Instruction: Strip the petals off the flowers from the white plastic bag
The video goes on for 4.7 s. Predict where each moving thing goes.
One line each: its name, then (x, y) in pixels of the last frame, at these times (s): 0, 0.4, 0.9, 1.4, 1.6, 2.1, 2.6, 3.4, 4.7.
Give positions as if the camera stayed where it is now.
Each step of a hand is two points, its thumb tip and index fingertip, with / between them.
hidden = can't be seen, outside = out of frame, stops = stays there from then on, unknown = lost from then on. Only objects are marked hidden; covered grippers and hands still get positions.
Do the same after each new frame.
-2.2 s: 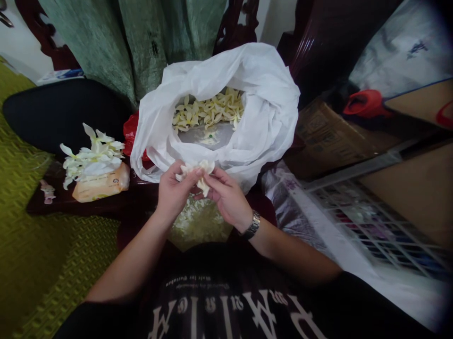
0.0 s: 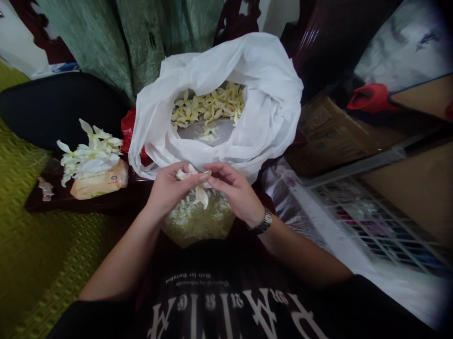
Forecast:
white flower: (197, 185) (201, 190) (190, 201) (195, 200) (195, 201) (196, 201) (200, 193) (203, 191) (205, 192)
left hand: (208, 178)/(191, 180) (215, 193)/(204, 189) (195, 202)/(192, 196) (202, 195)/(197, 198) (207, 200)/(195, 201) (207, 194)/(197, 202) (205, 194)/(195, 197) (216, 193)/(204, 194) (212, 192)/(205, 190)
right hand: (207, 176)/(205, 169) (205, 176)/(207, 176) (219, 199)/(220, 178) (204, 199)/(204, 196) (204, 199)/(201, 192) (203, 195)/(202, 188) (215, 182)/(215, 183) (208, 194)/(208, 191) (210, 195)/(207, 194)

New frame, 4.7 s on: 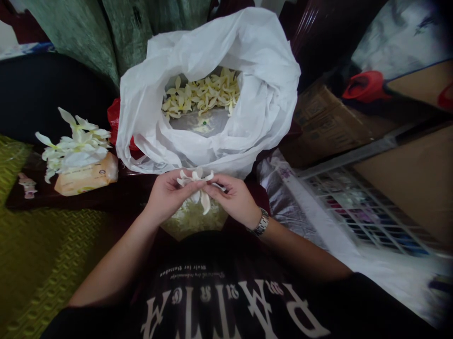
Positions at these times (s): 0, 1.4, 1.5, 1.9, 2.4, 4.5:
white plastic bag: (210, 93) (210, 93) (210, 93) (210, 93) (210, 93) (199, 125)
white flower: (198, 185) (190, 186) (188, 187) (185, 191) (182, 185) hidden
left hand: (205, 184)/(198, 183) (198, 188)/(191, 189) (198, 187)/(191, 189) (198, 187)/(192, 183) (194, 183)/(191, 185) (193, 117)/(200, 96)
right hand: (203, 187)/(200, 187) (208, 186)/(205, 179) (203, 189)/(202, 179) (195, 195)/(195, 185) (194, 193)/(195, 190) (239, 100)/(259, 74)

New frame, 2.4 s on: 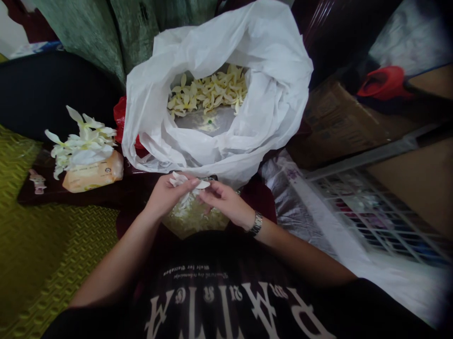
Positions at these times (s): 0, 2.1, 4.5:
white plastic bag: (216, 92) (206, 121) (208, 93)
left hand: (199, 183)/(196, 185) (199, 115)/(206, 94) (158, 71)/(152, 67)
right hand: (199, 193)/(200, 189) (246, 98)/(268, 71) unknown

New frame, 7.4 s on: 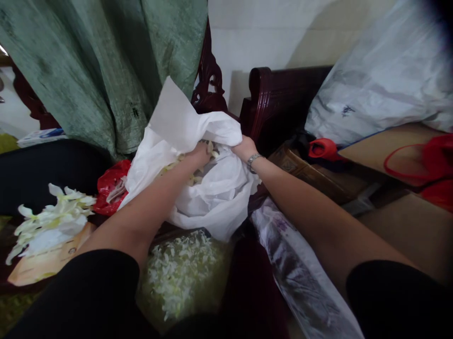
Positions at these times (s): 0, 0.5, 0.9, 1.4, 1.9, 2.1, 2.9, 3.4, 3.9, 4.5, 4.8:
white plastic bag: (198, 171) (193, 171) (189, 180) stops
white flower: (210, 149) (206, 147) (207, 173) (205, 258) (192, 274) (190, 271) (182, 264) (181, 266) (184, 268) stops
left hand: (212, 154)/(208, 151) (201, 153)/(200, 154) (198, 180)/(201, 180) (105, 201)/(112, 190) (120, 195)/(118, 195) (110, 201)/(111, 197) (185, 252)/(179, 252) (184, 256)/(176, 257) (187, 260)/(181, 260) (187, 257)/(187, 255) (189, 258)/(179, 261)
right hand: (230, 146)/(232, 142) (229, 156)/(241, 135) (216, 184)/(216, 172) (199, 247)/(193, 245) (190, 273)/(194, 270) (187, 269)/(192, 266) (183, 265)/(184, 256) (182, 264)/(181, 256) (185, 265)/(183, 258) stops

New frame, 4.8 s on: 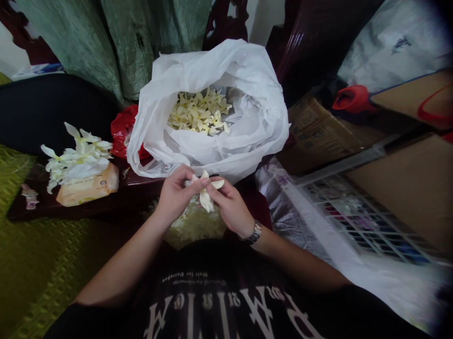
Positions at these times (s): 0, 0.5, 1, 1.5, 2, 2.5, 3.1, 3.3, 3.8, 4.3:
white flower: (206, 189) (209, 189) (207, 189) (203, 194) (230, 182) (200, 205) (201, 190) (203, 190) (202, 195) (201, 195)
left hand: (209, 182)/(199, 186) (212, 183)/(203, 184) (211, 183)/(200, 188) (210, 184)/(207, 182) (192, 180)/(188, 180) (205, 178)/(201, 179) (205, 185)/(197, 187) (204, 185)/(197, 187) (209, 191)/(202, 188) (209, 190)/(193, 193)
right hand: (207, 185)/(205, 186) (209, 183)/(206, 186) (212, 182)/(213, 171) (200, 195)/(201, 192) (225, 183)/(223, 188) (196, 201)/(197, 194) (202, 190)/(206, 187) (207, 187)/(209, 186) (205, 186)/(205, 184) (207, 181)/(206, 184)

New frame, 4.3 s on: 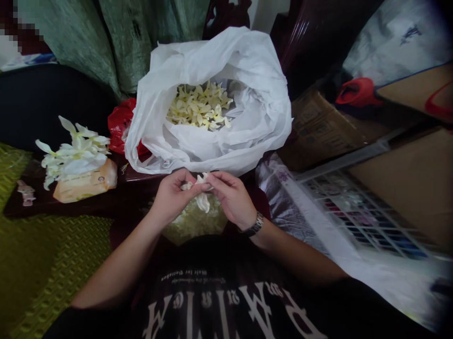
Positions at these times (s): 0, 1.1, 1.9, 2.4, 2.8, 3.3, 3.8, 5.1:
white flower: (202, 191) (187, 190) (196, 190) (197, 189) (201, 187) (196, 187) (205, 185) (252, 167)
left hand: (210, 186)/(193, 189) (192, 183)/(182, 186) (201, 182)/(200, 180) (205, 186)/(190, 192) (205, 184)/(199, 187) (204, 183)/(188, 188) (204, 185)/(194, 189) (188, 182)/(179, 185)
right hand: (207, 177)/(206, 180) (242, 161)/(242, 166) (199, 190)/(201, 187) (204, 182)/(202, 183) (200, 184)/(207, 179) (207, 180)/(203, 180) (210, 173)/(209, 177) (252, 154)/(252, 158)

